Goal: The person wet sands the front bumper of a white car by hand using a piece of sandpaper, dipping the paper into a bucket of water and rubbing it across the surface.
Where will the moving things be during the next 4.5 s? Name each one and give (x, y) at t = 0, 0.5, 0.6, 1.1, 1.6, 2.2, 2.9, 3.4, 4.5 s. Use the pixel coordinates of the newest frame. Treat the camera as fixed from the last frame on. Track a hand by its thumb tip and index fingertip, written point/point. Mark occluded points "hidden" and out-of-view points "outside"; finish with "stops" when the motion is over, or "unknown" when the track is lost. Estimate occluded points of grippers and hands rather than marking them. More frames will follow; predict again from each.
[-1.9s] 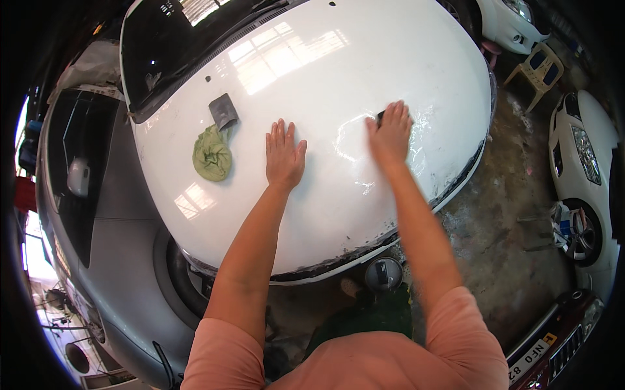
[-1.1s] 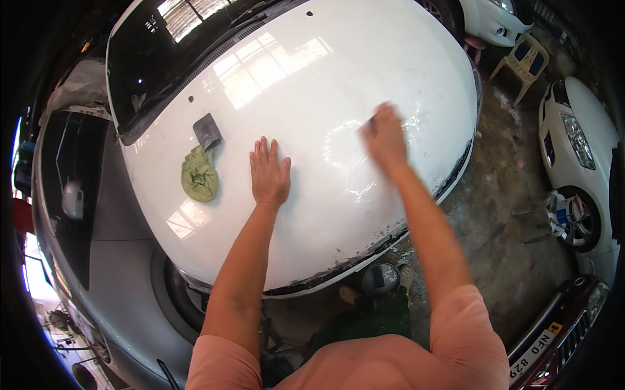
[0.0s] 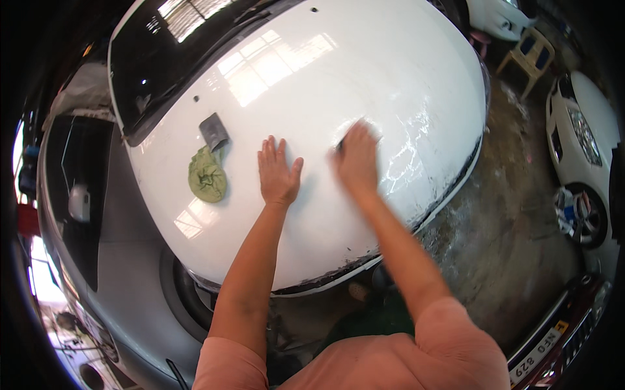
dark gray folded sandpaper: (348, 144) (349, 169) (333, 213) (415, 197) (430, 192) (416, 165) (435, 79) (406, 113) (462, 108)
right hand: (337, 154)/(358, 130) (342, 176)/(358, 153) (322, 221)/(330, 191) (399, 193)/(418, 167) (414, 200)/(424, 171) (404, 178)/(407, 146) (414, 91)/(428, 71) (399, 117)/(414, 95) (444, 117)/(458, 101)

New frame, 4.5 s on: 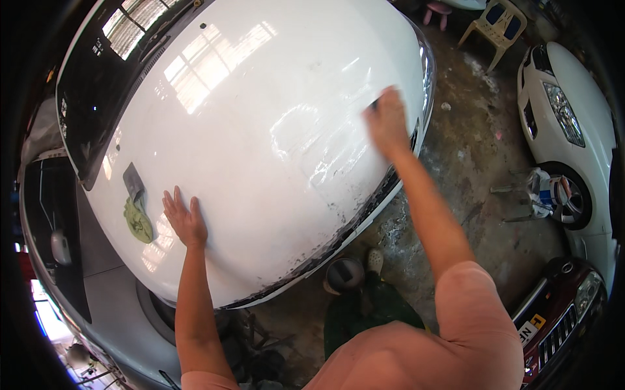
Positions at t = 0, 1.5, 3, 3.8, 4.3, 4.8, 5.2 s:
dark gray folded sandpaper: (381, 106) (409, 123) (350, 206) (318, 196) (320, 221) (348, 197) (347, 194)
right hand: (355, 121)/(376, 97) (393, 119)/(417, 118) (331, 209)/(360, 195) (289, 210)/(313, 183) (299, 234)/(325, 208) (323, 202)/(357, 187) (329, 187)/(368, 178)

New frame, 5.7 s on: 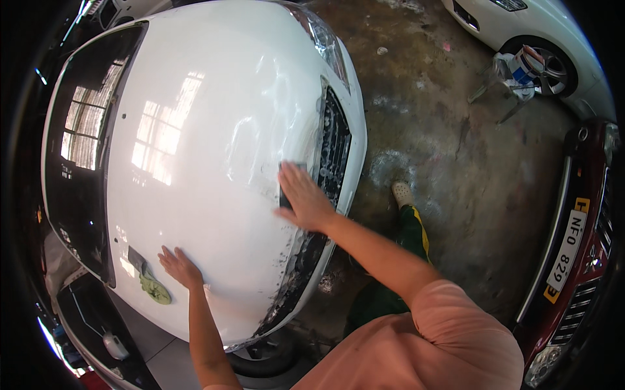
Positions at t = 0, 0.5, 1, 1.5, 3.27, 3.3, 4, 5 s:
dark gray folded sandpaper: (291, 185) (308, 103) (311, 89) (308, 63) (282, 65) (289, 73) (315, 61) (322, 76)
left hand: (177, 249)/(163, 247) (186, 156)/(166, 160) (187, 155)/(167, 157) unknown
right hand: (275, 205)/(283, 165) (289, 110)/(306, 81) (293, 92)/(312, 69) (291, 66)/(314, 56) (265, 79)/(275, 58) (274, 88)/(284, 64) (301, 71)/(316, 65) (311, 71)/(319, 76)

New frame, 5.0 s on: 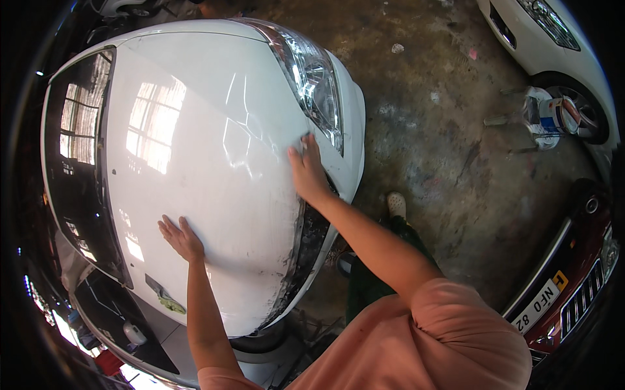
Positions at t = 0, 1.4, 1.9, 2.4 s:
dark gray folded sandpaper: (306, 145) (291, 104) (335, 180) (304, 160)
right hand: (291, 149)/(305, 137) (276, 121)/(294, 92) (324, 190)/(321, 176) (302, 186)/(305, 157)

